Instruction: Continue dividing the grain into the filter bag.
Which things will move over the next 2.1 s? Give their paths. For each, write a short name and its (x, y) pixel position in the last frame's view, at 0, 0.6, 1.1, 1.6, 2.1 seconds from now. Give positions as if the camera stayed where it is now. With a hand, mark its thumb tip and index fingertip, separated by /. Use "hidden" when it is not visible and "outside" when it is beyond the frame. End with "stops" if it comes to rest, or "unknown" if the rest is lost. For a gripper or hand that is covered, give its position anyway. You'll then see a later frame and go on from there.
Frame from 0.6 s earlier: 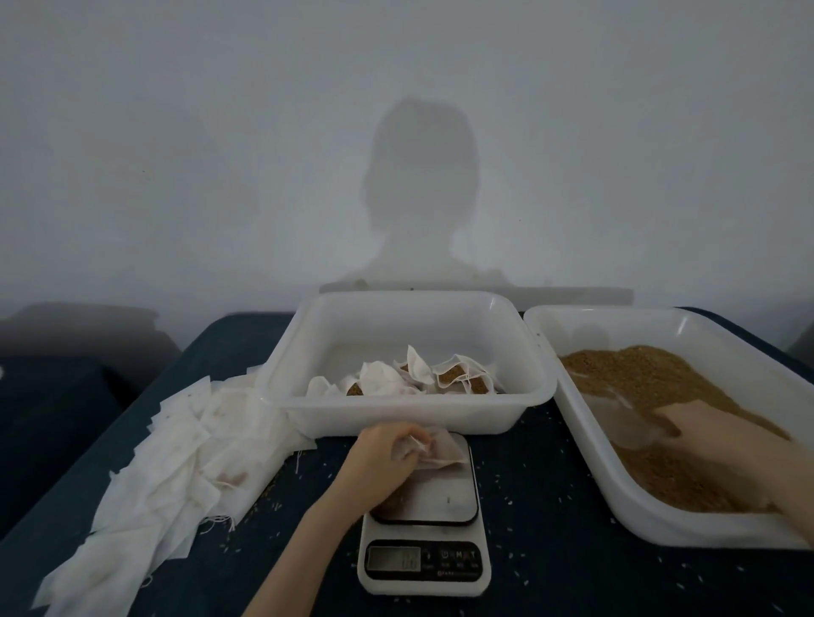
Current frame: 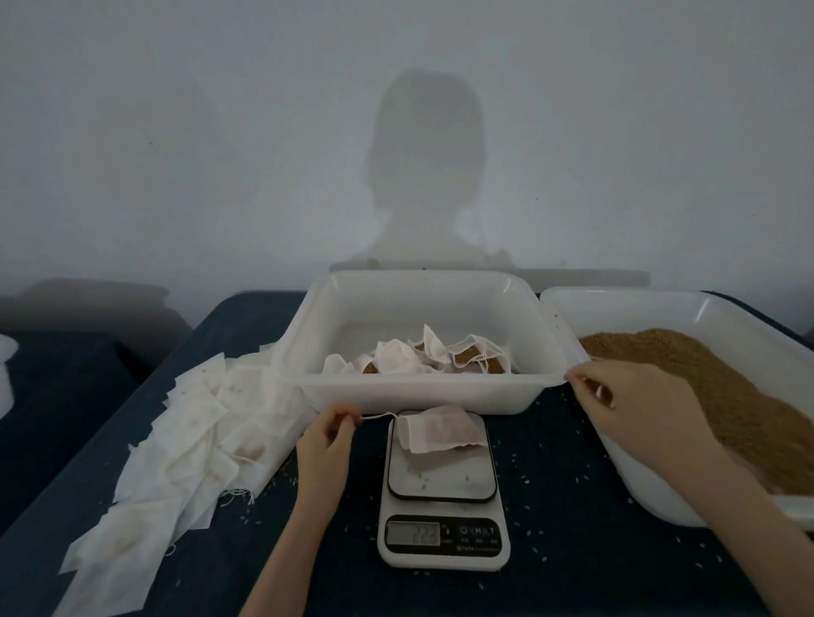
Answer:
filled white filter bag: (440, 430) (440, 430) (428, 429) (426, 407) (373, 345)
left hand: (348, 420)/(363, 422) (340, 428)/(356, 426) (390, 431)/(409, 404) (416, 371)/(433, 366) (359, 315)/(363, 319)
right hand: (574, 387)/(568, 393) (533, 430)/(521, 432) (417, 442)/(415, 421) (475, 444)/(471, 447) (510, 485)/(493, 478)

